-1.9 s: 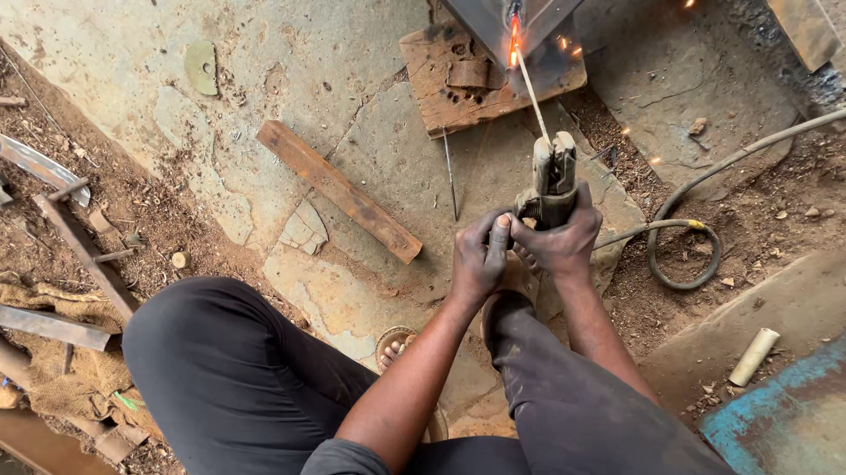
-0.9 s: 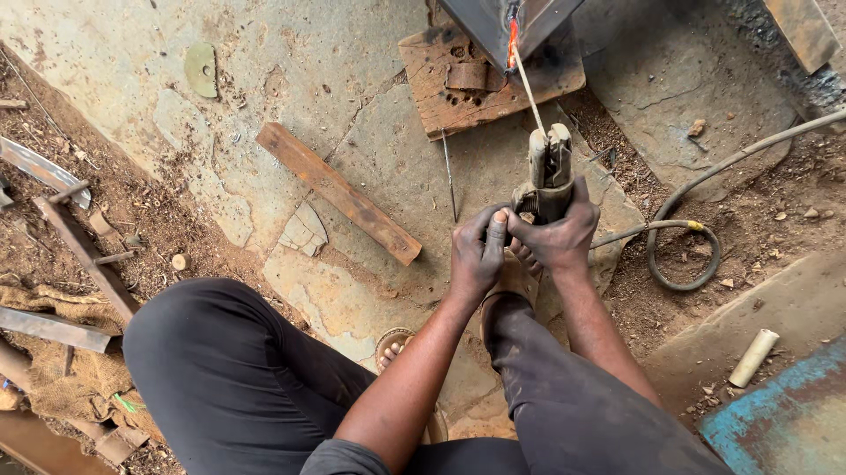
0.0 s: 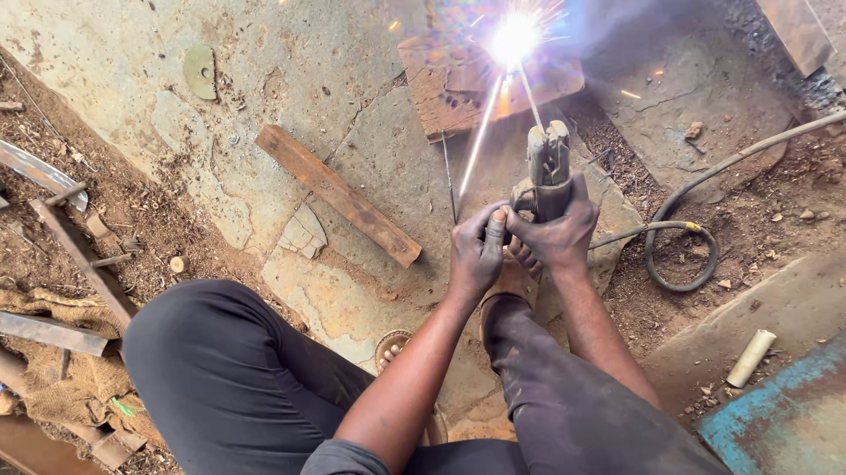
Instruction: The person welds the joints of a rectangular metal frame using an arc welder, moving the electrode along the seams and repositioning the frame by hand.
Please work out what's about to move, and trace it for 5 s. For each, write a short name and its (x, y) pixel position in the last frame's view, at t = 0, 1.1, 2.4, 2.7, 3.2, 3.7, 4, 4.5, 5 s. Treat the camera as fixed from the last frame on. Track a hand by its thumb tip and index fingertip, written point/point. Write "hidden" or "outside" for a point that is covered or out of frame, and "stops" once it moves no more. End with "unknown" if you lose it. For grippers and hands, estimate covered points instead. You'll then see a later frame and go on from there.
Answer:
welding electrode holder with electrode: (549, 175) (556, 178) (577, 168) (575, 164) (570, 163) (559, 164) (558, 163) (583, 162) (559, 148)
thin metal rod: (448, 177) (448, 177) (505, 83) (503, 82) (484, 77) (479, 73) stops
left hand: (503, 211)/(505, 201) (505, 213)/(506, 201) (505, 121)/(498, 125) (500, 117)/(493, 129) (465, 106)/(456, 115) (459, 92)/(446, 102) (452, 93)/(444, 100) (456, 93)/(446, 101) (450, 102)/(439, 113)
right hand: (502, 206)/(545, 182) (508, 207)/(544, 179) (526, 199)/(565, 166) (525, 199)/(563, 163) (521, 196)/(566, 161) (516, 198)/(555, 160) (516, 200)/(553, 161) (545, 188)/(568, 160) (525, 186)/(559, 161)

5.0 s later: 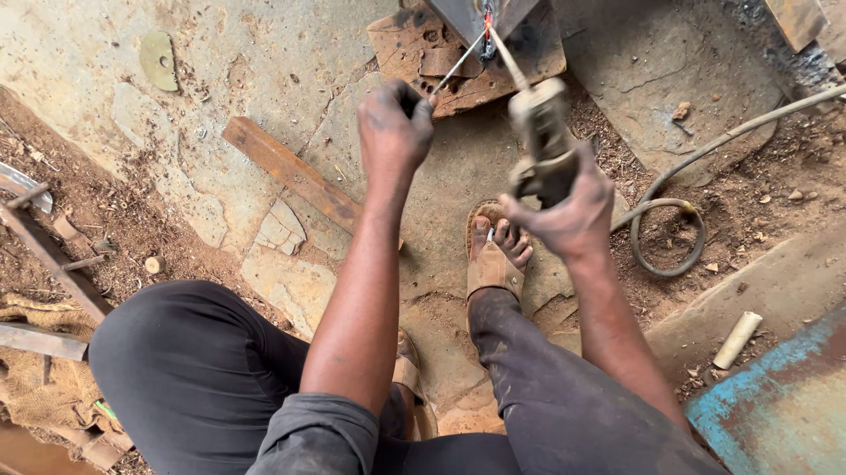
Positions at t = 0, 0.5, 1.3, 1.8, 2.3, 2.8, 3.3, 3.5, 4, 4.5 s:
welding electrode holder with electrode: (545, 148) (585, 142) (547, 159) (546, 157) (547, 153) (549, 152) (542, 146) (543, 147) (545, 146) (534, 131)
right hand: (510, 189)/(545, 161) (540, 178)/(560, 151) (505, 191)/(543, 158) (499, 195)/(546, 157) (501, 200)/(543, 160) (501, 195)/(541, 153) (498, 189)/(538, 151) (499, 193)/(538, 152) (498, 191)/(534, 151) (495, 183)/(540, 145)

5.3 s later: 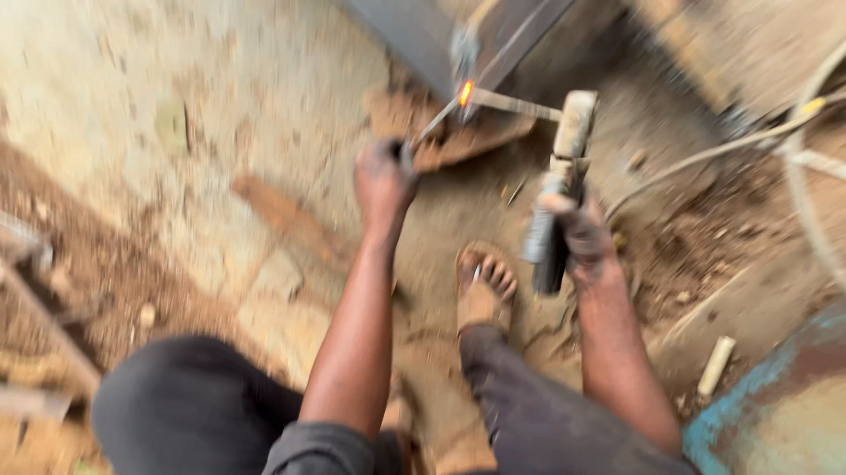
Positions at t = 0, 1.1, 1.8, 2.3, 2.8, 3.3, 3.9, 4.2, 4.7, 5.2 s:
welding electrode holder with electrode: (562, 187) (464, 277) (573, 174) (574, 151) (600, 143) (650, 160) (526, 157) (524, 147) stops
thin metal rod: (435, 123) (396, 242) (436, 77) (445, 55) (450, 48) (398, 71) (335, 99) (303, 114) stops
left hand: (408, 142)/(404, 145) (372, 259)/(370, 267) (396, 87)/(384, 75) (383, 66)/(370, 61) (406, 50)/(388, 42) (479, 36)/(487, 66) (355, 160)/(330, 149) (463, 186)/(465, 178) (490, 208)/(488, 196) (489, 210)/(489, 201)
right hand: (554, 196)/(547, 186) (449, 324)/(473, 290) (593, 145)/(559, 137) (552, 157)/(551, 139) (548, 185)/(579, 149) (584, 187)/(627, 158) (487, 186)/(521, 159) (481, 180)/(519, 153) (487, 186)/(515, 153) (485, 189)/(515, 159)

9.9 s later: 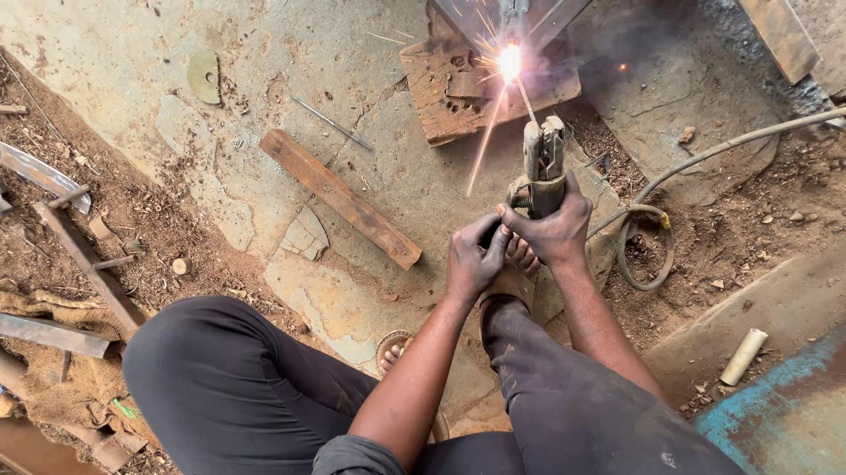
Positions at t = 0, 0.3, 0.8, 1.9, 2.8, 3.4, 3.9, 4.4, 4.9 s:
welding electrode holder with electrode: (543, 172) (546, 171) (573, 196) (455, 350) (600, 297) (647, 243) (631, 218) (611, 189) (587, 152)
rusty square metal tube: (340, 199) (340, 199) (340, 199) (259, 299) (233, 168) (238, 185) (206, 81) (206, 59) (203, 239)
left hand: (509, 228)/(503, 213) (510, 229)/(503, 215) (516, 242)/(515, 233) (275, 288)/(240, 283) (248, 177)/(209, 145) (252, 187)/(210, 160) (230, 87)/(171, 42) (286, 99)/(243, 57) (523, 223)/(508, 157)
right hand: (502, 207)/(533, 180) (502, 207)/(533, 181) (563, 206)/(561, 188) (449, 373)/(466, 348) (562, 335)/(607, 290) (545, 328)/(595, 277) (589, 213)/(665, 150) (616, 87)/(701, 16) (523, 177)/(564, 141)

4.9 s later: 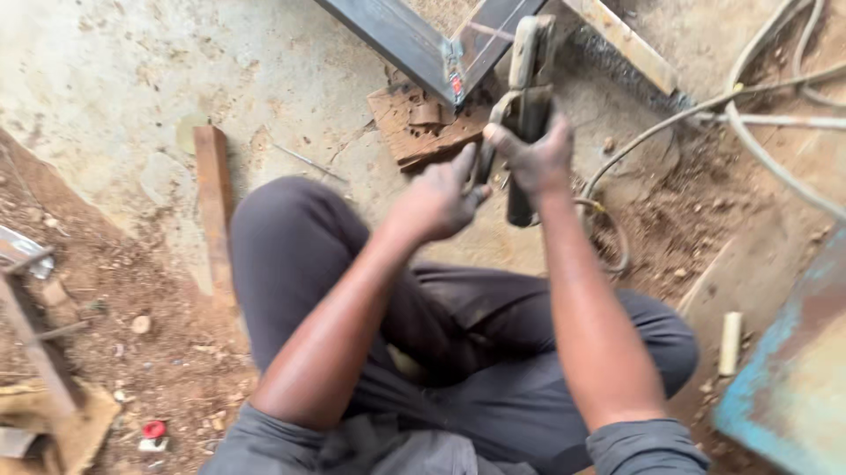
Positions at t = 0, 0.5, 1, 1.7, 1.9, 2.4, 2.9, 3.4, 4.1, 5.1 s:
welding electrode holder with electrode: (525, 116) (495, 113) (496, 113) (492, 114) (507, 116) (493, 116) (509, 114) (475, 108) (492, 109) (490, 112)
left hand: (489, 188)/(467, 142) (473, 158)/(464, 152) (465, 155)/(457, 136) (464, 154)/(454, 139) (476, 160)/(467, 150) (463, 165)/(458, 159) (481, 160)/(471, 144) (472, 176)/(457, 150) (466, 167)/(457, 156) (468, 166)/(456, 153)
right hand: (483, 134)/(507, 115) (468, 148)/(518, 81) (492, 132)/(503, 102) (490, 133)/(504, 102) (509, 126)/(505, 110) (488, 138)/(508, 102) (519, 124)/(508, 113) (475, 138)/(504, 95) (495, 129)/(507, 97) (493, 126)/(504, 95)

